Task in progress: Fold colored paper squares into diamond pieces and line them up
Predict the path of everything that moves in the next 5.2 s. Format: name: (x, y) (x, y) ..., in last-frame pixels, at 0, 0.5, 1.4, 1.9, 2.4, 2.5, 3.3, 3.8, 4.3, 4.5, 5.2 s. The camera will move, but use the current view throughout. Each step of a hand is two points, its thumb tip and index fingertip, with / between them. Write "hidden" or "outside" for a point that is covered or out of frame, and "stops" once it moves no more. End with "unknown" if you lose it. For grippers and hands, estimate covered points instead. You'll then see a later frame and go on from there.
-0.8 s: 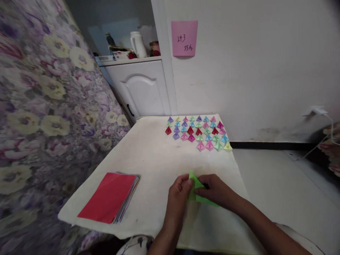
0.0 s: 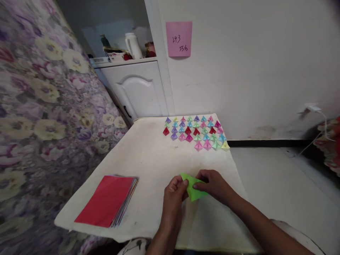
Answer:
green origami paper: (192, 186) (194, 191) (197, 183) (191, 182) (187, 181) (187, 181) (184, 180) (185, 180) (183, 180) (183, 181) (188, 182)
left hand: (189, 180)/(189, 180) (183, 177)/(184, 182) (202, 194)/(202, 194) (196, 186)/(197, 188) (193, 184)/(194, 186) (193, 183)/(194, 186) (192, 182)/(192, 186) (192, 182)/(192, 187) (191, 181)/(192, 185) (192, 182)/(193, 188) (195, 185)/(195, 187)
right hand: (194, 186)/(198, 186) (195, 190)/(201, 190) (200, 182)/(204, 183) (201, 182)/(203, 183) (202, 180)/(202, 181) (202, 179)/(200, 177) (202, 179)/(194, 176) (202, 178)/(194, 175) (202, 179)/(193, 177) (202, 179)/(196, 180) (199, 185)/(196, 186)

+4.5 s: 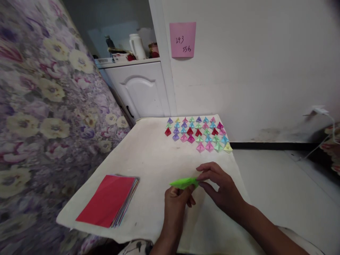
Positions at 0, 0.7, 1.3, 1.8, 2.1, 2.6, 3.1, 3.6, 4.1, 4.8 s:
green origami paper: (185, 183) (190, 184) (198, 195) (196, 197) (192, 194) (192, 189) (188, 189) (192, 185) (189, 184) (188, 180)
left hand: (194, 184)/(195, 190) (197, 188)/(197, 189) (196, 191)/(201, 193) (194, 200)/(194, 206) (186, 199)/(190, 200) (182, 193)/(184, 197) (181, 196)/(185, 191) (184, 182)/(186, 187) (189, 187)/(188, 186) (187, 183)/(187, 182)
right hand: (204, 182)/(199, 182) (201, 187)/(198, 188) (202, 190)/(198, 195) (198, 198)/(195, 204) (199, 195)/(198, 203) (203, 190)/(198, 195) (200, 194)/(197, 199) (201, 191)/(196, 183) (196, 191)/(192, 171) (190, 193)/(191, 180)

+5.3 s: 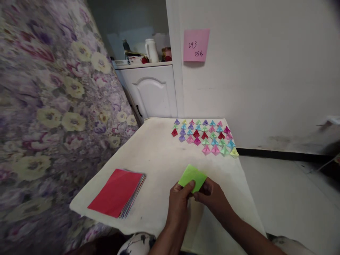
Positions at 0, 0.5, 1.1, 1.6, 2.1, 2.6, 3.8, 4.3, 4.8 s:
green origami paper: (192, 178) (193, 179) (196, 180) (197, 181) (196, 179) (197, 180) (196, 184) (192, 185) (190, 185)
left hand: (194, 181)/(195, 179) (196, 183)/(196, 184) (198, 185)/(196, 190) (200, 186)/(199, 188) (200, 186)/(200, 189) (201, 186)/(202, 187) (198, 186)/(202, 184) (195, 189)/(197, 182) (184, 184)/(190, 179)
right hand: (194, 195)/(193, 183) (201, 185)/(200, 178) (205, 184)/(204, 174) (210, 183)/(207, 178) (209, 184)/(208, 181) (210, 184)/(210, 179) (206, 188)/(199, 187) (201, 191)/(193, 188) (202, 194)/(189, 189)

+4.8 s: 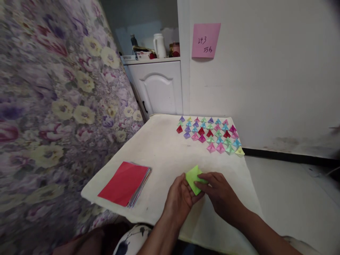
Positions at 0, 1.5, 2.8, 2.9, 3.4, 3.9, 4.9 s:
green origami paper: (195, 179) (201, 183) (200, 176) (200, 176) (203, 178) (205, 182) (209, 187)
left hand: (190, 178)/(196, 173) (203, 182)/(203, 179) (205, 186)/(205, 186) (205, 186)/(205, 186) (207, 188)/(207, 188) (207, 190)/(206, 189) (210, 190)/(210, 187)
right hand: (207, 188)/(194, 184) (203, 185)/(205, 184) (207, 183)/(213, 188) (206, 183)/(214, 188) (205, 184)/(205, 186) (207, 182)/(205, 181) (210, 180)/(211, 185)

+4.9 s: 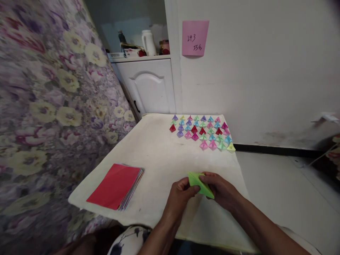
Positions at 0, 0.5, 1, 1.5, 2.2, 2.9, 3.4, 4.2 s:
green origami paper: (200, 185) (199, 186) (196, 184) (193, 182) (196, 184) (196, 181) (197, 177) (191, 178)
left hand: (201, 187)/(201, 185) (201, 188)/(197, 178) (198, 185)/(194, 185) (196, 182)/(196, 183) (189, 178)/(191, 186) (194, 182)/(193, 184) (199, 182)/(199, 182) (197, 179)/(197, 180)
right hand: (201, 178)/(202, 183) (196, 181)/(193, 181) (199, 177)/(199, 183) (197, 181)/(200, 185) (197, 179)/(201, 184) (198, 181)/(201, 183) (200, 180)/(204, 182) (205, 179)/(202, 177)

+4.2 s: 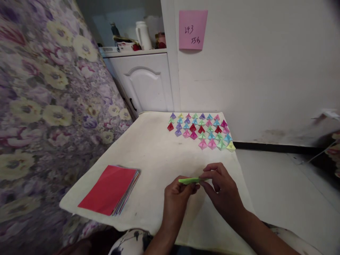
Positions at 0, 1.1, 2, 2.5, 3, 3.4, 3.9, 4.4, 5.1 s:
green origami paper: (190, 181) (192, 181) (199, 176) (198, 179) (196, 180) (198, 182) (197, 183) (194, 181) (193, 181)
left hand: (196, 183)/(196, 183) (194, 182)/(195, 183) (193, 180)/(197, 177) (195, 181)/(192, 185) (198, 182)/(195, 185) (201, 185)/(201, 188) (201, 187)/(203, 190) (198, 184)/(198, 187) (198, 184)/(196, 192)
right hand: (205, 182)/(201, 180) (202, 184)/(196, 181) (200, 183)/(205, 188) (200, 185)/(197, 167) (198, 180)/(202, 184) (199, 178)/(202, 182) (199, 179)/(203, 184) (202, 179)/(201, 173) (199, 182)/(201, 183)

